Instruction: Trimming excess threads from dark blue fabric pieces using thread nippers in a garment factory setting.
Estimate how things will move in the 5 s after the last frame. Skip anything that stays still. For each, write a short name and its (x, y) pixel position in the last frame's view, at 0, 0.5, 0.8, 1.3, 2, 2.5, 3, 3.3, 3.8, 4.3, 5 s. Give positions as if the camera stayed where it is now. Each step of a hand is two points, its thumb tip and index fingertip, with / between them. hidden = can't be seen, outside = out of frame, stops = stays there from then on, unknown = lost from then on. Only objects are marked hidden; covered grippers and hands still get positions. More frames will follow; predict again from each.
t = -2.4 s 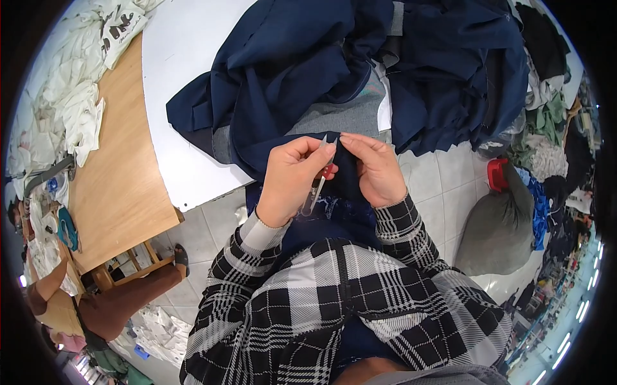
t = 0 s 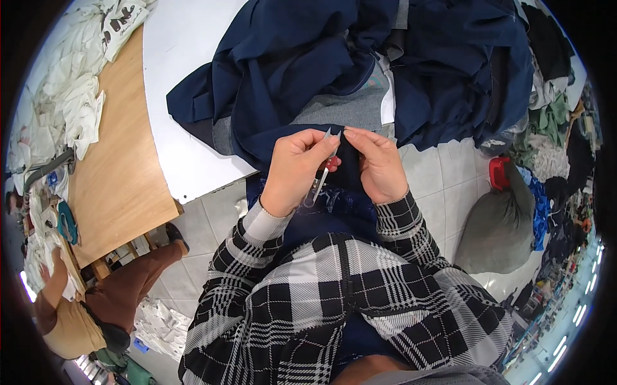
metal thread nippers: (325, 165) (294, 160) (271, 159) (268, 155) (254, 146) (286, 165) (288, 163) (278, 158) (303, 166) stops
dark blue fabric piece: (284, 94) (268, 99) (259, 102) (258, 101) (267, 100) stops
left hand: (334, 137)/(338, 144) (322, 152)/(303, 140) (286, 144)/(291, 136) (282, 140)/(284, 134) (271, 142)/(278, 131) (302, 141)/(306, 139) (304, 138)/(306, 141) (291, 141)/(298, 134) (311, 140)/(320, 143) stops
right hand: (352, 134)/(341, 129) (353, 135)/(317, 135) (307, 142)/(296, 104) (308, 129)/(295, 98) (321, 127)/(317, 100) (325, 128)/(317, 106) (323, 130)/(316, 108) (328, 126)/(322, 109) stops

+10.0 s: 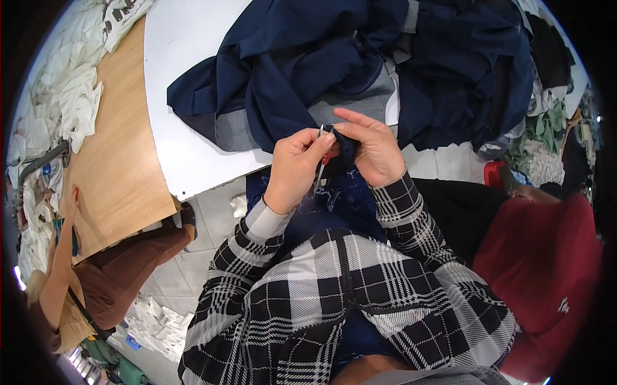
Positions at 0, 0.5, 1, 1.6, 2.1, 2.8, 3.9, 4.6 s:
metal thread nippers: (320, 159) (324, 116) (346, 114) (341, 109) (360, 140) stops
dark blue fabric piece: (280, 99) (300, 86) (303, 79) (304, 77) (304, 80) stops
left hand: (330, 136)/(337, 142) (350, 114)/(350, 108) (374, 106)/(371, 106) (361, 98)/(364, 94) (383, 118)/(383, 122) (379, 122)/(379, 127) stops
right hand: (344, 123)/(336, 112) (379, 114)/(373, 96) (391, 107)/(387, 89) (392, 106)/(390, 87) (394, 107)/(393, 88) unknown

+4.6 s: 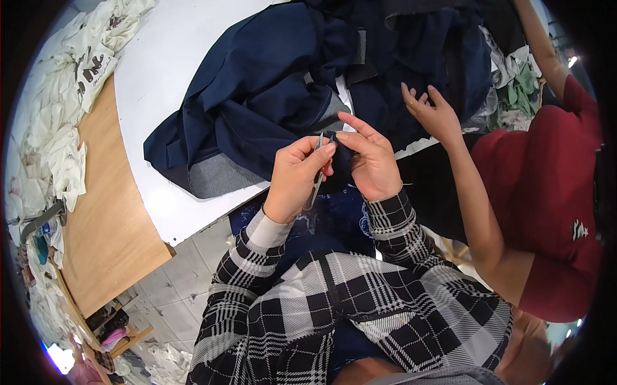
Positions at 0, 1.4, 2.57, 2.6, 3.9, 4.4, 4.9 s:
metal thread nippers: (318, 170) (289, 166) (318, 155) (317, 155) (295, 143) (293, 163) (295, 164)
left hand: (331, 145)/(335, 146) (307, 165)/(292, 133) (332, 154)/(319, 130) unknown
right hand: (345, 135)/(340, 115) (327, 128)/(330, 101) (339, 125)/(337, 104) (339, 125)/(337, 104) (335, 132)/(336, 103) (336, 135)/(332, 104) (333, 144)/(336, 104)

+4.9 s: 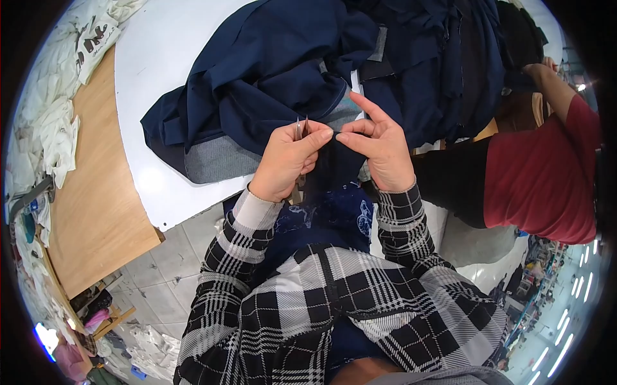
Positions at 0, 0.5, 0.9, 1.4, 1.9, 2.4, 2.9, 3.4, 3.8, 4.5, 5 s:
metal thread nippers: (301, 154) (297, 156) (297, 146) (271, 113) (309, 99) (314, 113) (302, 128) (259, 143) (261, 140) (357, 77) (339, 63)
dark blue fabric piece: (261, 113) (258, 116) (267, 111) (269, 111) (267, 102) (275, 102) (298, 90) (301, 87) (303, 86) (318, 83) (321, 85)
left hand: (325, 130)/(326, 133) (322, 131)/(323, 134) (328, 145)/(315, 126) (299, 107)/(299, 98) (334, 111)/(332, 107) (345, 119)/(347, 103) (328, 125)/(329, 115) (279, 122)/(282, 115) (280, 119)/(284, 113) (377, 85)/(376, 83) (391, 93)/(376, 69)
right hand: (342, 137)/(347, 98) (344, 139)/(344, 104) (357, 126)/(358, 100) (358, 114)/(366, 84) (359, 108)/(365, 77) (370, 106)/(376, 83) (377, 109)/(386, 90) (372, 111)/(380, 91) (373, 110)/(381, 91) (382, 94)/(385, 77) (397, 76)/(408, 60)

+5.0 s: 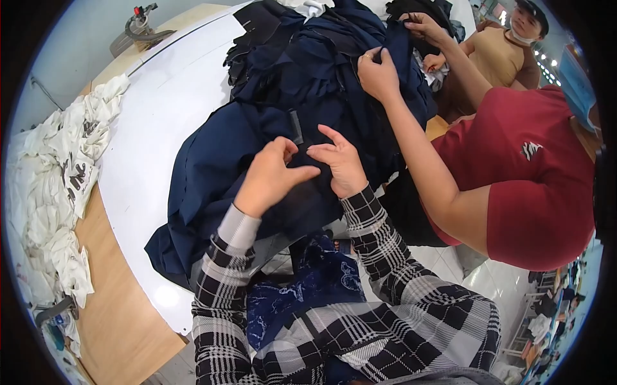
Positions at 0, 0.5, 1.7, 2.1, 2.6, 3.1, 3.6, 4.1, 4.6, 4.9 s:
metal thread nippers: (255, 171) (234, 169) (214, 129) hidden hidden hidden hidden (185, 249) hidden hidden
dark blue fabric piece: (246, 197) (240, 193) (244, 184) (262, 178) (262, 178) (262, 178) (262, 178) (262, 178) (262, 178) (217, 209)
left hand: (310, 169)/(292, 154) (264, 155)/(264, 159) (229, 132)/(224, 126) (334, 56)/(349, 53) (369, 39)/(385, 43) (346, 35)/(366, 34) (222, 223)/(224, 216) (199, 231)/(183, 221) (244, 214)/(218, 189) (265, 220)/(262, 215)
right hand: (311, 151)/(319, 128) (303, 125)/(304, 99) (272, 155)/(276, 132) (267, 180)/(267, 166) (265, 185)/(265, 171) (263, 184)/(264, 170) (268, 178)/(267, 165) (162, 221)/(137, 215) (253, 198)/(240, 173) (274, 188)/(271, 155)

